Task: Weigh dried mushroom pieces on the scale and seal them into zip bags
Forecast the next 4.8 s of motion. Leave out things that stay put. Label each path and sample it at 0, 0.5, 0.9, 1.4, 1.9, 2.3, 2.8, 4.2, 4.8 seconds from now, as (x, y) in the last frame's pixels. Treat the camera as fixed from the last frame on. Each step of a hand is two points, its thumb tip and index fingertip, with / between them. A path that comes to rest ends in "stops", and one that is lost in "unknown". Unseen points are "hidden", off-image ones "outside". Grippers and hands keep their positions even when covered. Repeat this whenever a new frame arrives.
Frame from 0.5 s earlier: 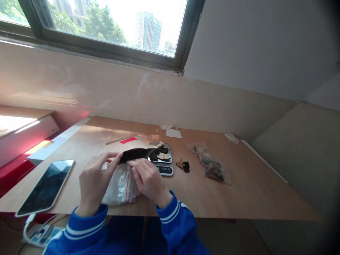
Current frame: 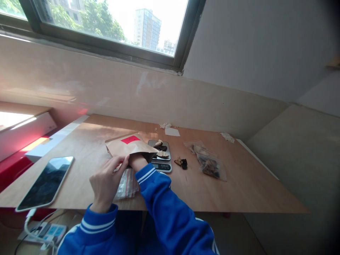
brown kraft paper pouch: (129, 146) (130, 146) (129, 145) (125, 135) (121, 129) (120, 125) stops
small tan mushroom piece: hidden hidden (149, 161) (168, 150) stops
left hand: (127, 159)/(124, 161) (127, 160)/(124, 161) (122, 149)/(119, 150) (107, 140)/(97, 131) (114, 141)/(105, 135) (120, 154)/(119, 152) (129, 162)/(130, 162) (129, 162)/(130, 162) (132, 173)/(128, 175)

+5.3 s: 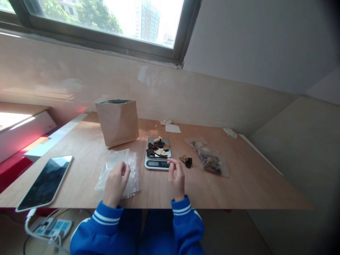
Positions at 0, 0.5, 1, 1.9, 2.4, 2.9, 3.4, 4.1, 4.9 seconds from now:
clear zip bag with red seal: (121, 169) (131, 161) (140, 166) (133, 157) (134, 158) (132, 156) (129, 155) (129, 155) hidden
bunch of pale and dark mushroom slices: (158, 152) (158, 152) (158, 152) (158, 152) (156, 151) (139, 152) (134, 159) (131, 153) hidden
left hand: (130, 166)/(127, 174) (136, 162)/(135, 170) (133, 163)/(132, 171) (131, 147)/(129, 157) (131, 147)/(133, 153) (127, 149)/(130, 152) (118, 148)/(123, 155) (122, 147)/(127, 150) unknown
right hand: (172, 164)/(167, 159) (149, 168)/(148, 174) (155, 163)/(154, 172) (164, 158)/(161, 153) (156, 153)/(154, 150) (140, 149)/(136, 151) (141, 163)/(136, 160) (138, 146)/(138, 141) (165, 143)/(161, 138)

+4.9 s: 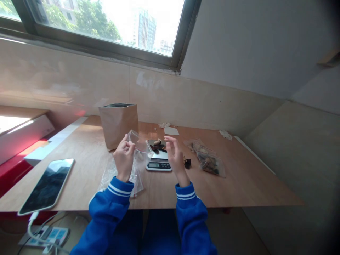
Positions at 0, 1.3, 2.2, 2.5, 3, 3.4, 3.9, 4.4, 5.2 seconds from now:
bunch of dark mushroom pieces: (158, 147) (155, 150) (167, 147) (149, 146) (139, 151) (134, 156) (134, 157) stops
pale curled mushroom piece: (158, 142) (158, 142) (158, 142) (158, 142) (158, 142) (158, 142) (154, 134) (152, 130) (127, 146)
right hand: (166, 145)/(162, 141) (152, 150)/(152, 146) (167, 147)/(164, 144) (147, 145)/(145, 142) (144, 150)/(138, 147) (144, 140)/(137, 139) (155, 137)/(153, 134) (152, 131)/(152, 131) (124, 143)/(130, 143)

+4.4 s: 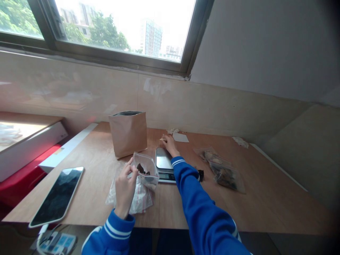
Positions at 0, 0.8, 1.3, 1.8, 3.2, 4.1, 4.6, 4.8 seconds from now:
clear zip bag with red seal: (145, 170) (144, 175) (145, 174) (143, 171) (168, 184) stops
bunch of dark mushroom pieces: (142, 169) (143, 172) (142, 172) (141, 173) (174, 191) (174, 192) stops
pale curled mushroom piece: (162, 140) (138, 165) hidden hidden hidden hidden hidden hidden
left hand: (136, 167)/(136, 176) (137, 168)/(139, 174) (136, 170)/(138, 169) (132, 170)/(137, 174) (151, 172)/(151, 171) (151, 172)/(151, 173) (155, 174)/(154, 175) (154, 174)/(153, 175)
right hand: (161, 139)/(160, 138) (133, 153)/(139, 152) (137, 171)/(134, 175) (145, 179)/(151, 157) (188, 176)/(182, 174) (188, 177)/(183, 178) (184, 178)/(182, 177) (184, 178)/(183, 177)

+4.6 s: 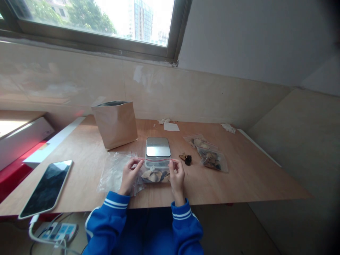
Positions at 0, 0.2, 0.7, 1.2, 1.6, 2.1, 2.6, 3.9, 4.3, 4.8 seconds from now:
clear zip bag with red seal: (156, 171) (157, 171) (156, 171) (156, 171) (157, 172) (155, 173) (155, 173) (149, 175) stops
bunch of dark mushroom pieces: (162, 176) (162, 177) (162, 176) (162, 176) (162, 177) (162, 178) (162, 178) (156, 180) stops
right hand: (171, 162)/(171, 162) (172, 162)/(171, 162) (172, 162)/(171, 162) (169, 162)/(167, 163) (169, 162)/(168, 163) (166, 164)/(165, 163) (165, 164)/(165, 164) (149, 162)/(147, 165) (150, 163)/(148, 165) (152, 162)/(153, 164)

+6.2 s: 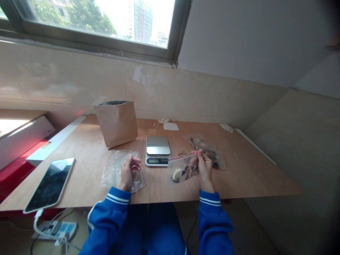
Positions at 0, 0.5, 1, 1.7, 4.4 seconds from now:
brown kraft paper pouch: (117, 124) (117, 124) (117, 124) (117, 124) (125, 141)
clear zip bag with red seal: (183, 168) (214, 170) (211, 167) (215, 170) (215, 170)
bunch of pale and dark mushroom slices: (179, 175) (211, 172) stops
bunch of dark mushroom pieces: (189, 172) (220, 177) stops
black and brown mushroom pieces: (182, 154) (182, 154) (182, 154) (180, 152) (162, 142)
left hand: (133, 155)/(140, 162) (135, 156)/(140, 164) (135, 156)/(140, 164) (136, 156)/(142, 165) (137, 144)/(139, 142)
right hand: (200, 150)/(191, 153) (230, 158)/(231, 159) (213, 159)/(214, 154) (179, 151)/(176, 148) (171, 150)/(168, 147)

